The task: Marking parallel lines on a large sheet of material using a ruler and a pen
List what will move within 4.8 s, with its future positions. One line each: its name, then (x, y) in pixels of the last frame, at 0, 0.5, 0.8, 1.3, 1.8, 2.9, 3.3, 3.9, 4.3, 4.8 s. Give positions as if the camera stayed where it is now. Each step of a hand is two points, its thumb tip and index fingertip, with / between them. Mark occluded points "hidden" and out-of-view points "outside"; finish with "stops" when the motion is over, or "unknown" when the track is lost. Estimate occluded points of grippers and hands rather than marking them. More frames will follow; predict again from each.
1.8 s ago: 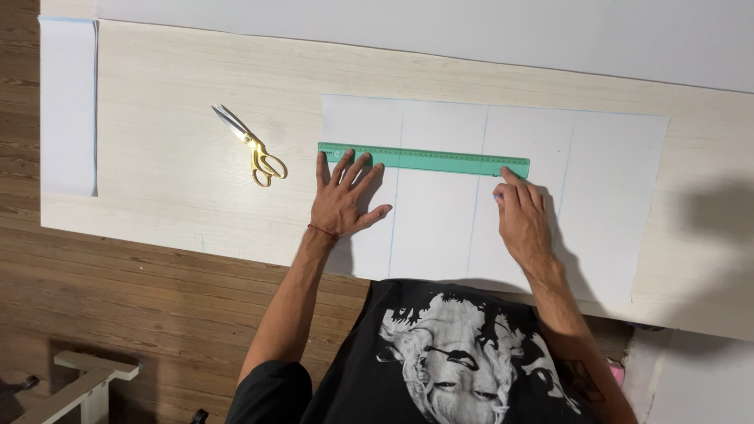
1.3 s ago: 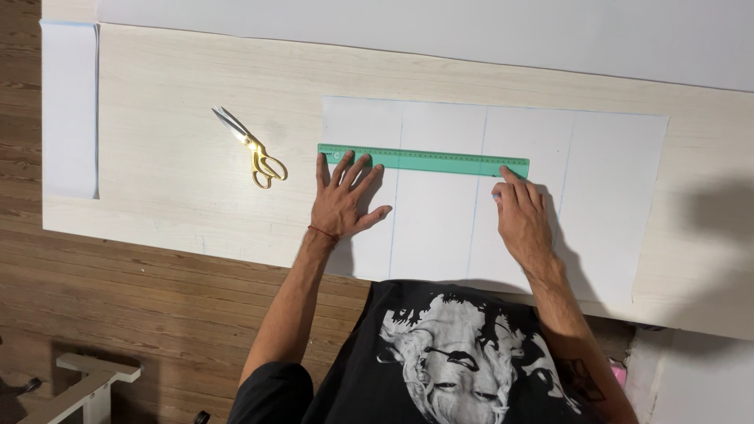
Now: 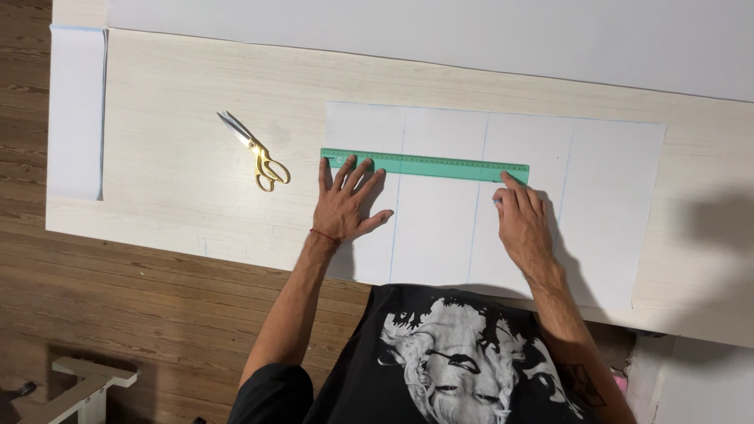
small blue marking chalk: (497, 201) (497, 202) (499, 191) (502, 174) (505, 157) (504, 157) (505, 158) (506, 155) hidden hidden
left hand: (392, 213)/(384, 171) (393, 213)/(384, 171) (397, 207)/(383, 171) (481, 225)/(472, 181) (480, 227)/(471, 178) (478, 232)/(472, 177) (475, 233)/(471, 177) (476, 234)/(471, 178) (474, 232)/(463, 180) (404, 227)/(372, 186)
right hand: (498, 203)/(499, 202) (499, 203)/(499, 202) (500, 198)/(501, 197) (499, 197)/(501, 195) (508, 159)/(506, 154) (508, 158)/(507, 156) (505, 158)/(507, 156) (506, 155)/(509, 153) (532, 176)/(530, 172) (426, 198)/(426, 196)

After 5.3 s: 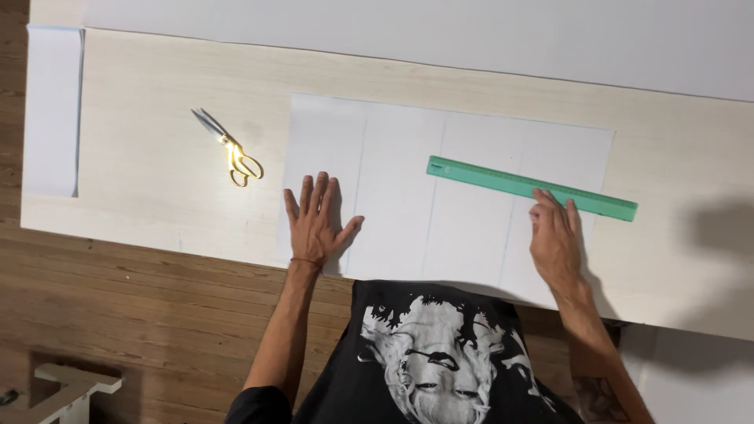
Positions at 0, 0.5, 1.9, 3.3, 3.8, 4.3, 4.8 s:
green plastic ruler: (531, 188) (552, 193) (570, 185) stops
small blue marking chalk: hidden hidden (562, 218) (533, 166) (532, 167) (528, 166) (565, 161)
left hand: (363, 217)/(334, 177) (492, 234)/(487, 188) (508, 237)/(506, 185) stops
right hand: (530, 214)/(532, 214) (562, 216)/(561, 213) (578, 205)/(579, 200) (533, 169)/(533, 163) (534, 170)/(533, 164) (530, 169)/(528, 165) (567, 162)/(567, 157)

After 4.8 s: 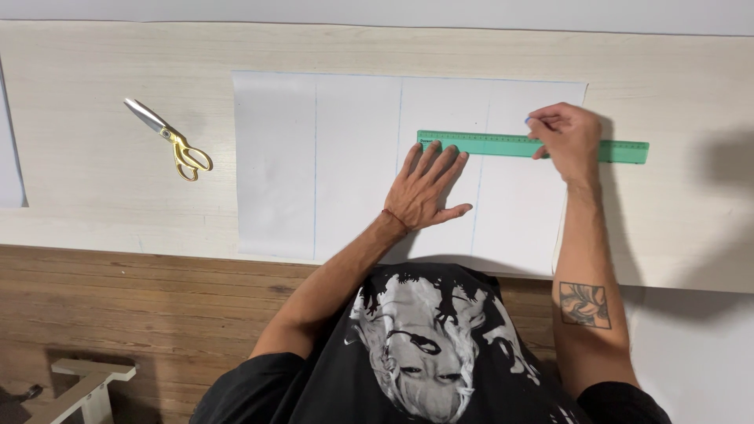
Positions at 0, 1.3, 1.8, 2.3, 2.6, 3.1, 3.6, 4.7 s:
small blue marking chalk: (528, 121) (553, 131) (550, 130) (550, 130) (549, 128) (551, 131) (554, 122) (602, 160)
left hand: (471, 210)/(466, 155) (486, 210)/(480, 149) (483, 210)/(479, 151) (472, 213)/(480, 148) (474, 212)/(480, 148) (473, 213)/(481, 148) (473, 213)/(482, 148) (484, 211)/(476, 152)
right hand: (530, 122)/(530, 116) (557, 136)/(554, 128) (553, 133)/(555, 127) (548, 134)/(551, 128) (549, 132)/(552, 127) (547, 133)/(553, 126) (556, 127)/(559, 119) (613, 153)/(615, 148)

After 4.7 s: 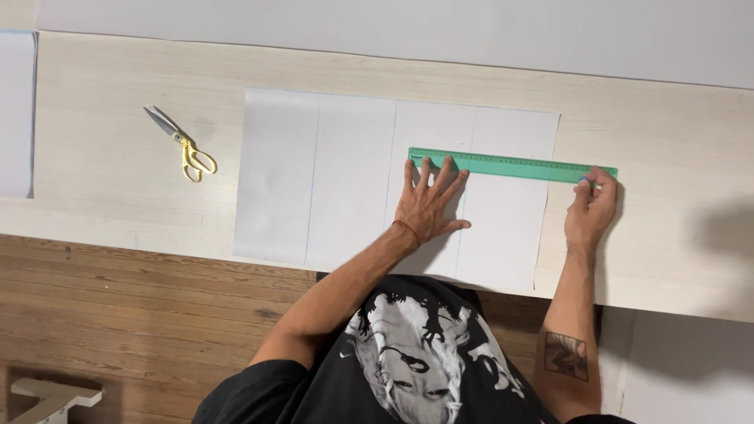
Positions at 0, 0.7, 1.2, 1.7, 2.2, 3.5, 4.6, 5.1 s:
green plastic ruler: (512, 167) (522, 181) (519, 200) (352, 236) (326, 226) (324, 222) (313, 223) (312, 222)
small blue marking chalk: (578, 186) (563, 192) (557, 188) (425, 219) (389, 219) (397, 209) (285, 209) (297, 205)
left hand: (471, 227)/(465, 172) (438, 213)/(446, 194) (439, 214)/(444, 203) (282, 227)/(263, 216) (295, 251)/(287, 226) (289, 246)/(284, 223) (284, 246)/(287, 224) (283, 244)/(287, 224)
right hand: (588, 180)/(590, 175) (565, 193)/(567, 186) (558, 189)/(554, 180) (427, 223)/(425, 215) (389, 218)/(388, 214) (401, 213)/(395, 205) (287, 211)/(287, 206) (299, 206)/(298, 202)

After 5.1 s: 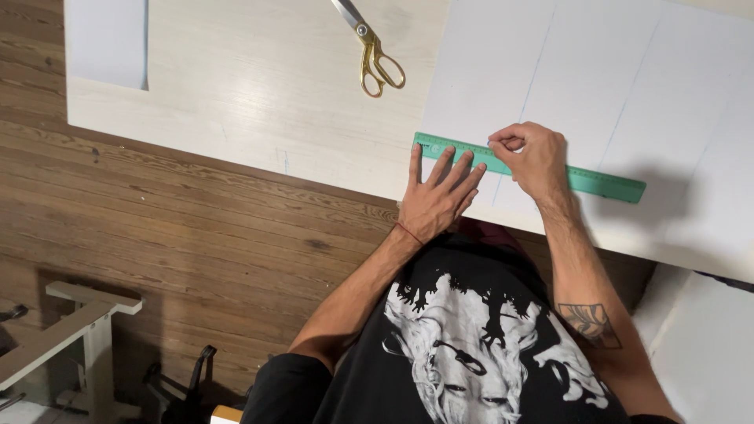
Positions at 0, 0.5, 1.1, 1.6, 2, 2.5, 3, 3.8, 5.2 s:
small blue marking chalk: (490, 144) (490, 146) (491, 145) (583, 151) (559, 158) (556, 156) (556, 154) (615, 162) (627, 173)
left hand: (478, 190)/(487, 166) (478, 189)/(486, 165) (479, 188)/(486, 165) (472, 196)/(494, 166) (474, 191)/(494, 166) (474, 193)/(493, 166) (473, 192)/(493, 165) (472, 190)/(491, 163) (570, 239)/(593, 192)
right hand: (493, 145)/(493, 140) (489, 143)/(491, 142) (488, 144)/(491, 141) (587, 151)/(586, 148) (565, 163)/(563, 154) (560, 162)/(559, 155) (557, 160)/(558, 153) (620, 161)/(624, 154) (628, 177)/(629, 172)

